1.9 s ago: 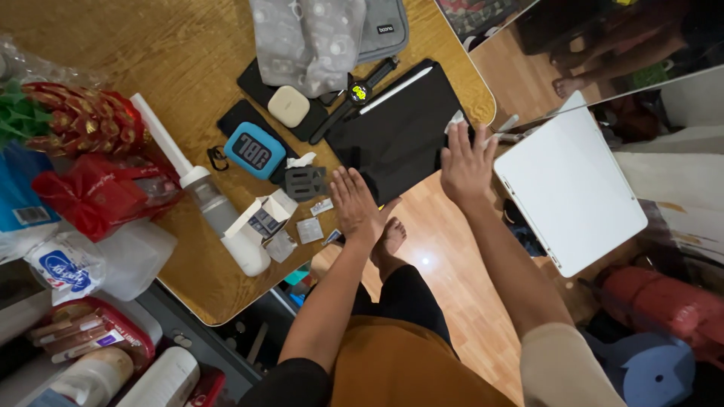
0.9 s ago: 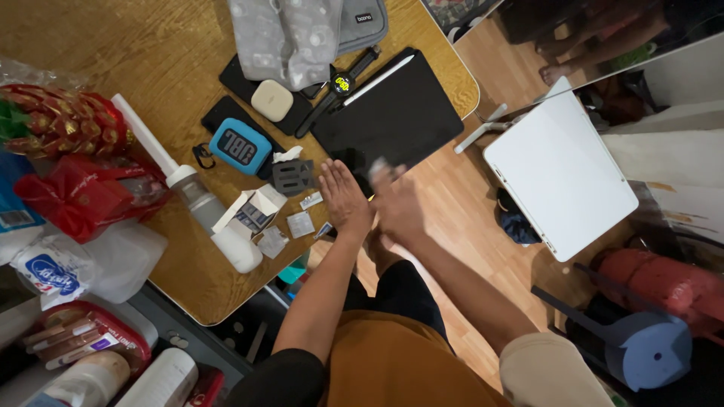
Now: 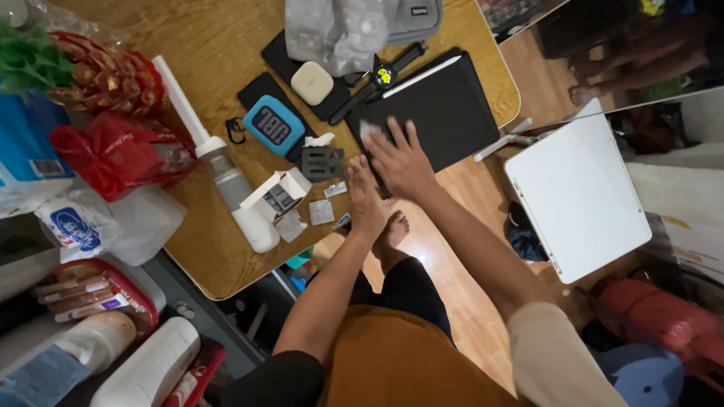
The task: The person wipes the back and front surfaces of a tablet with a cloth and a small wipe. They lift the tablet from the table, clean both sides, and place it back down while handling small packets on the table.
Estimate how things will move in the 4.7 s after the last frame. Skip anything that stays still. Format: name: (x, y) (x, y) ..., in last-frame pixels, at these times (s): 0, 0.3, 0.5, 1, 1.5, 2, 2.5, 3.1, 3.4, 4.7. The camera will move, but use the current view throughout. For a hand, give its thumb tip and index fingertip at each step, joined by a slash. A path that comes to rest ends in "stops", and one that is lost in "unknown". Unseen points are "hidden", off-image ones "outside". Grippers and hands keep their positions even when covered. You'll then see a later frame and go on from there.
small white wipe: (369, 132) (378, 166) (404, 167) (390, 183) (425, 144) (466, 106) (343, 117) (390, 143) (383, 142) (437, 138)
left hand: (400, 196)/(357, 161) (395, 193)/(355, 162) (402, 194)/(357, 160) (401, 186)/(358, 162) (404, 195)/(360, 161) (404, 195)/(360, 161) (400, 194)/(354, 162) (400, 195)/(362, 159) (408, 189)/(366, 155) (407, 194)/(387, 156)
right hand: (370, 161)/(363, 138) (381, 198)/(372, 174) (410, 194)/(402, 173) (395, 212)/(388, 189) (424, 176)/(430, 153) (453, 133)/(462, 111) (346, 153)/(341, 124) (407, 138)/(408, 126) (389, 147)/(396, 142) (404, 171)/(419, 142)

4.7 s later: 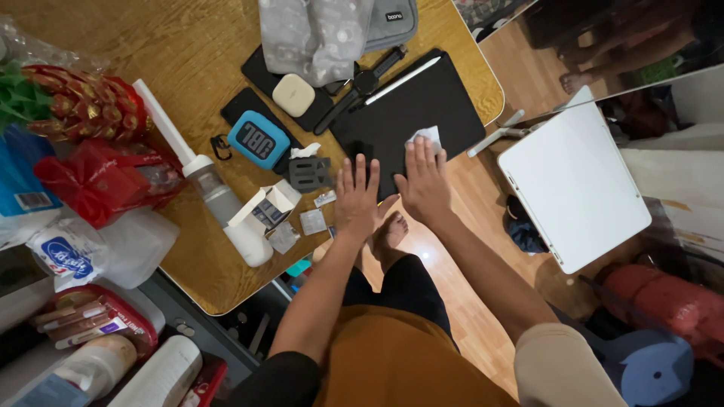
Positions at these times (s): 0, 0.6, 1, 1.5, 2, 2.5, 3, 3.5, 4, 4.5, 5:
small white wipe: (425, 138) (417, 138) (418, 137) (384, 152) (351, 139) (431, 80) (455, 74) (393, 159) (365, 157) (450, 87) (463, 94)
left hand: (400, 196)/(376, 160) (400, 195)/(364, 160) (401, 194)/(362, 159) (400, 194)/(352, 163) (399, 196)/(356, 160) (400, 194)/(361, 160) (401, 196)/(360, 161) (399, 196)/(355, 160) stops
right hand: (395, 173)/(407, 143) (409, 155)/(411, 152) (401, 152)/(404, 147) (388, 165)/(381, 160) (350, 157)/(348, 144) (438, 95)/(426, 83) (461, 99)/(451, 82) (398, 167)/(391, 159) (369, 172)/(360, 163) (452, 106)/(445, 91) (465, 118)/(459, 95)

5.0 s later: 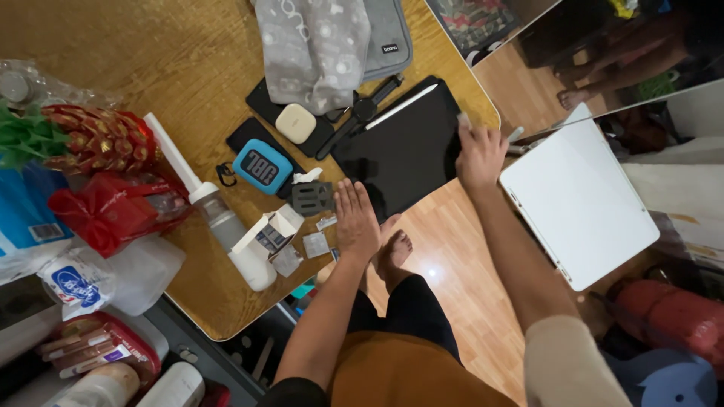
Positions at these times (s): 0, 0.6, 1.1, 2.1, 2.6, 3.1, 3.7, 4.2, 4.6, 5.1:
small white wipe: (464, 121) (440, 94) (400, 154) (371, 146) (399, 121) (457, 129) (462, 152) (421, 192) (440, 202) (484, 147)
left hand: (402, 216)/(357, 183) (402, 218)/(357, 183) (403, 217)/(358, 183) (404, 219)/(358, 184) (400, 218)/(358, 183) (403, 221)/(357, 184) (401, 218)/(358, 184) (401, 218)/(359, 183) (429, 199)/(431, 195) (406, 211)/(401, 185)
right hand: (467, 143)/(460, 122) (451, 112)/(439, 100) (406, 176)/(396, 151) (375, 162)/(368, 151) (405, 136)/(399, 118) (461, 153)/(453, 133) (469, 172)/(462, 151) (425, 206)/(432, 203) (442, 211)/(445, 207) (490, 153)/(492, 156)

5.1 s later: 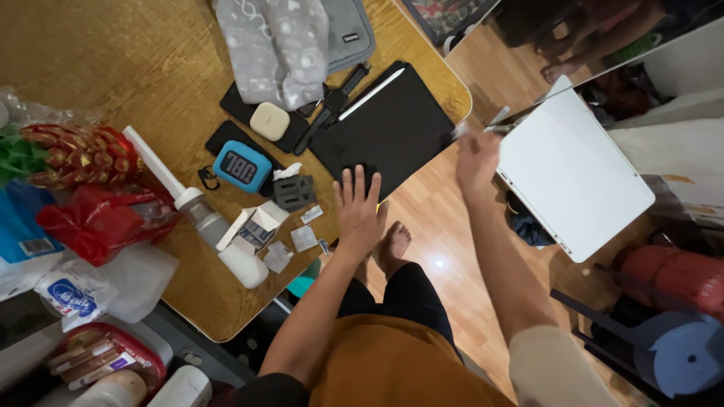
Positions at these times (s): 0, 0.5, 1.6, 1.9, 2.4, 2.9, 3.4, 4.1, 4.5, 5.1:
small white wipe: (460, 131) (444, 125) (425, 97) (363, 137) (409, 85) (380, 131) (357, 179) (367, 177) (437, 122) (419, 146)
left hand: (386, 200)/(377, 174) (386, 200)/(375, 172) (377, 201)/(360, 177) (382, 200)/(348, 177) (385, 203)/(347, 179) (383, 204)/(341, 178) stops
right hand: (467, 136)/(470, 139) (420, 154)/(434, 127) (433, 113)/(428, 106) (374, 147)/(366, 143) (416, 104)/(407, 94) (385, 141)/(385, 141) (364, 193)/(352, 180) (373, 201)/(365, 180) (446, 141)/(435, 129) (430, 154)/(419, 155)

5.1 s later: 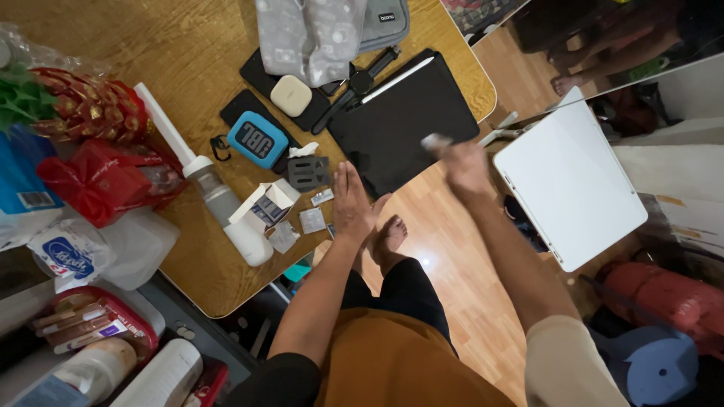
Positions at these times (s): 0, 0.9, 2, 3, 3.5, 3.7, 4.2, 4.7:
small white wipe: (434, 142) (377, 151) (334, 122) (386, 98) (424, 65) (383, 92) (368, 97) (415, 79)
right hand: (444, 152)/(432, 152) (383, 162)/(381, 165) (336, 136)/(330, 131) (388, 114)/(383, 104) (431, 88)/(423, 73) (386, 112)/(378, 96) (378, 115)/(367, 104) (417, 95)/(409, 87)

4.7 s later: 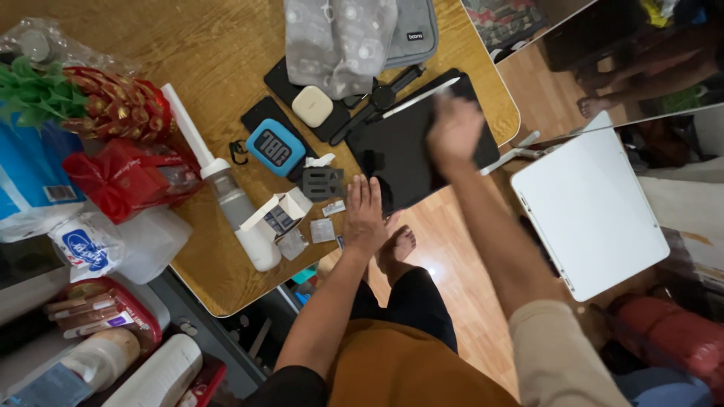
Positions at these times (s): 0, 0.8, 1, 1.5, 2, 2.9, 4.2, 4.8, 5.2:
small white wipe: (443, 95) (456, 119) (402, 156) (431, 178) (462, 122) (329, 142) stops
grey patterned cloth: (338, 44) (338, 44) (338, 44) (338, 44) (338, 44) (338, 44) (524, 122) (507, 166) (482, 189)
left hand: (404, 211)/(374, 178) (403, 211)/(374, 177) (404, 211)/(374, 178) (432, 188)/(427, 174) (385, 205)/(385, 191) (348, 250)/(343, 240) (387, 159)/(358, 144) (387, 154)/(361, 140) (390, 152)/(362, 150)
right hand: (445, 112)/(437, 103) (455, 144)/(449, 125) (408, 186)/(399, 165) (440, 191)/(437, 179) (464, 134)/(463, 132) (385, 204)/(381, 182) (614, 23)/outside (472, 130)/(498, 124) (477, 130)/(493, 124)

